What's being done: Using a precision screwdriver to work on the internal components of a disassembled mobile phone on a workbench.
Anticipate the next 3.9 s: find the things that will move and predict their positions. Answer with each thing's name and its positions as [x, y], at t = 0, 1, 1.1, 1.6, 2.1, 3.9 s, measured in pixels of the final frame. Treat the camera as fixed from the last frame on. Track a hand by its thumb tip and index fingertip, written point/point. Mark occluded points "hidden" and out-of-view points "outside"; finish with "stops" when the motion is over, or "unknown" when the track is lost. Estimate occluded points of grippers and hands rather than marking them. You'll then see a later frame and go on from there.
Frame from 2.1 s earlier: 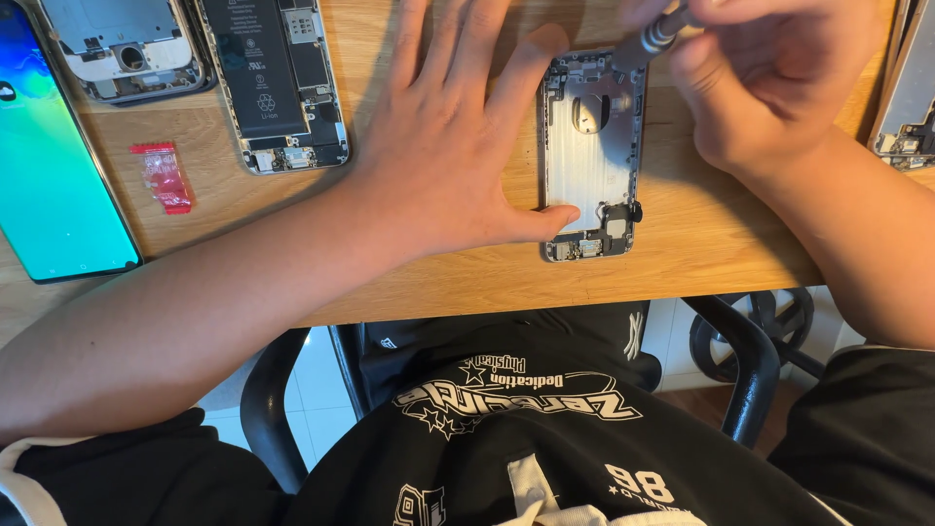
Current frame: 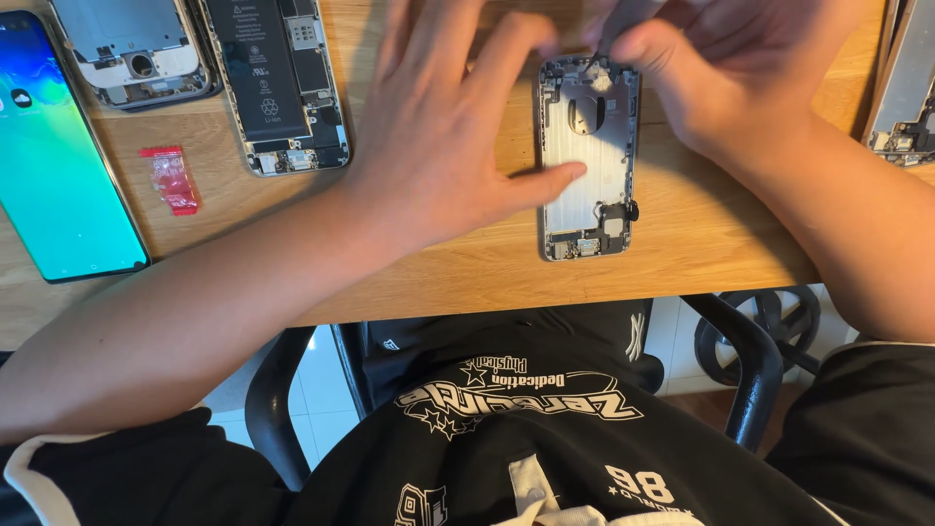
grey precision screwdriver: [625, 20] hidden hidden [612, 57] [620, 48] [614, 26]
empty silver phone housing: [587, 158] [597, 174] stops
left hand: [577, 172]/[539, 51] [577, 220]/[518, 70] [577, 220]/[518, 70] [575, 227]/[523, 73] [580, 226]/[526, 70] [581, 216]/[528, 68]

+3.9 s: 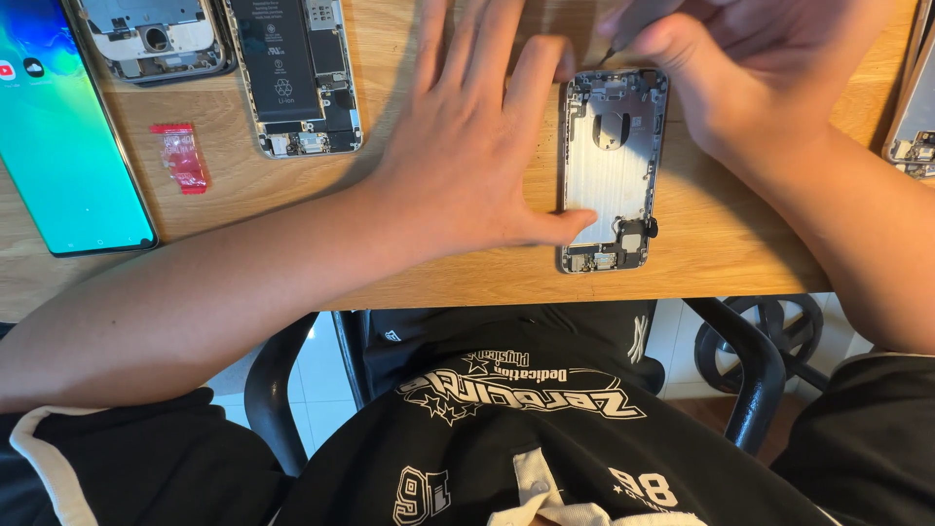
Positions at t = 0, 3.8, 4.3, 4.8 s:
grey precision screwdriver: [637, 19] hidden outside [683, 11]
empty silver phone housing: [611, 171] [681, 264] [620, 184] [619, 114]
left hand: [592, 214]/[546, 60] [682, 517]/outside [588, 273]/[633, 90] [590, 203]/outside

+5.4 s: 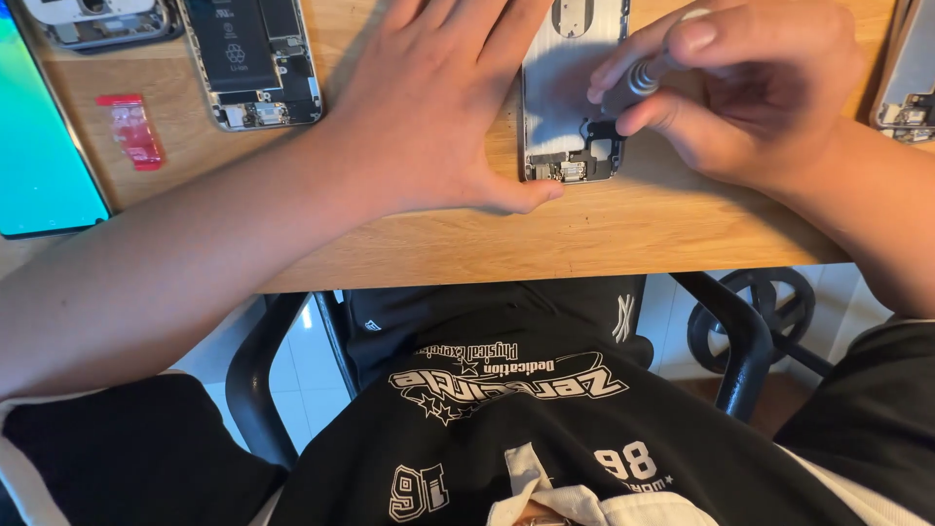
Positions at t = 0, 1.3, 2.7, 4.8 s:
grey precision screwdriver: [640, 79] [641, 107] [656, 38] hidden
left hand: [554, 197]/outside [557, 195]/outside [578, 174]/[570, 12] unknown
right hand: [631, 126]/[687, 39] [662, 101]/[677, 103] [654, 67]/[670, 18] unknown

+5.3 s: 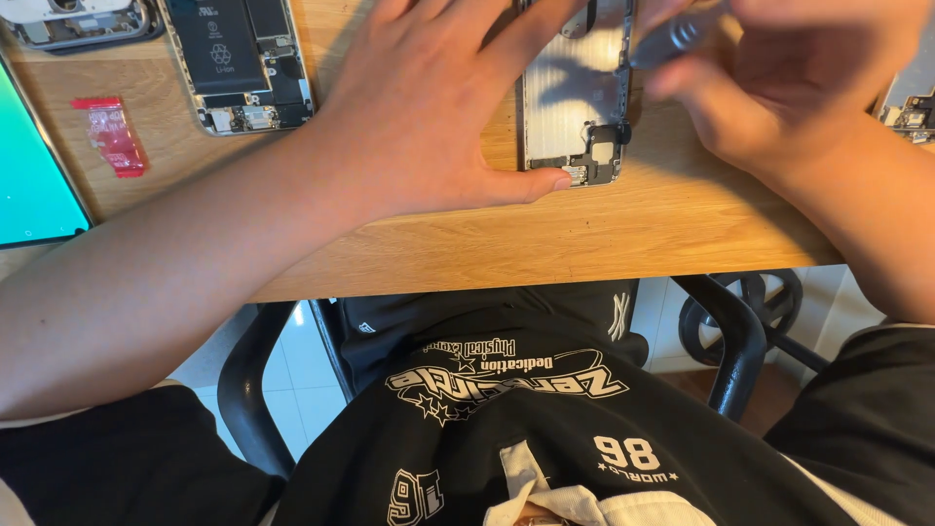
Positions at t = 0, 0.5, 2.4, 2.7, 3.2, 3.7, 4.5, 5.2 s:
grey precision screwdriver: [673, 37] [681, 42] hidden [677, 14] [684, 33] [659, 77] [669, 106] [666, 105]
left hand: [568, 183]/outside [569, 179]/outside [569, 172]/outside [597, 108]/[582, 65] [578, 52]/[583, 41] [562, 104]/[585, 11] [565, 107]/[572, 24] [556, 109]/[570, 20]
right hand: [663, 92]/[752, 5] [706, 51]/[761, 9] unknown

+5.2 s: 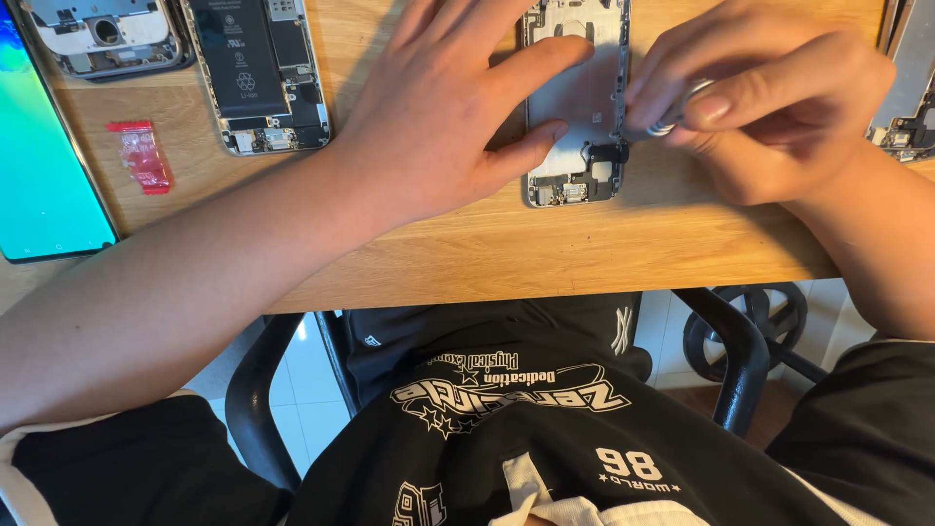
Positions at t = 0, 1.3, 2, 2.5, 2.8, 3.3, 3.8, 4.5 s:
grey precision screwdriver: [662, 126] [646, 87] [663, 73] [623, 131] [635, 159] [646, 158] [645, 150] [639, 157]
left hand: [558, 129]/[571, 48] [560, 122]/[578, 49] [585, 90]/[597, 84] [568, 109]/[593, 33] [565, 109]/[587, 40] [567, 111]/[582, 39] [571, 114]/[585, 36] [568, 104]/[584, 41]
right hand: [666, 131]/[687, 111] [637, 136]/[685, 45] [644, 98]/outside [613, 186]/[642, 113] [625, 212]/[665, 167] [647, 164]/[670, 164] [633, 206]/[706, 152] [632, 177]/[679, 168]

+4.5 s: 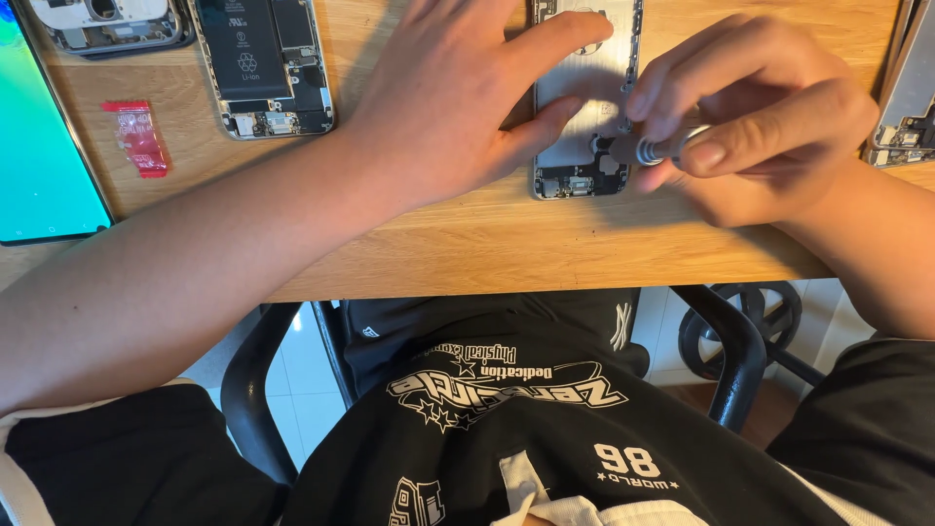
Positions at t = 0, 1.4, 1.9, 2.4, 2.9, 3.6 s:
grey precision screwdriver: [650, 149] [670, 100] [683, 122] [675, 131] [667, 127] [668, 120]
left hand: [579, 93]/[598, 29] [568, 108]/[595, 23] [572, 116]/[583, 33] [569, 113]/[588, 30] [574, 111]/[586, 26] [565, 113]/[586, 18]
right hand: [642, 170]/[692, 161] [652, 146]/[712, 64] [663, 180]/[732, 116] [700, 124]/[696, 134] [659, 138]/[697, 127] [669, 144]/[696, 105]

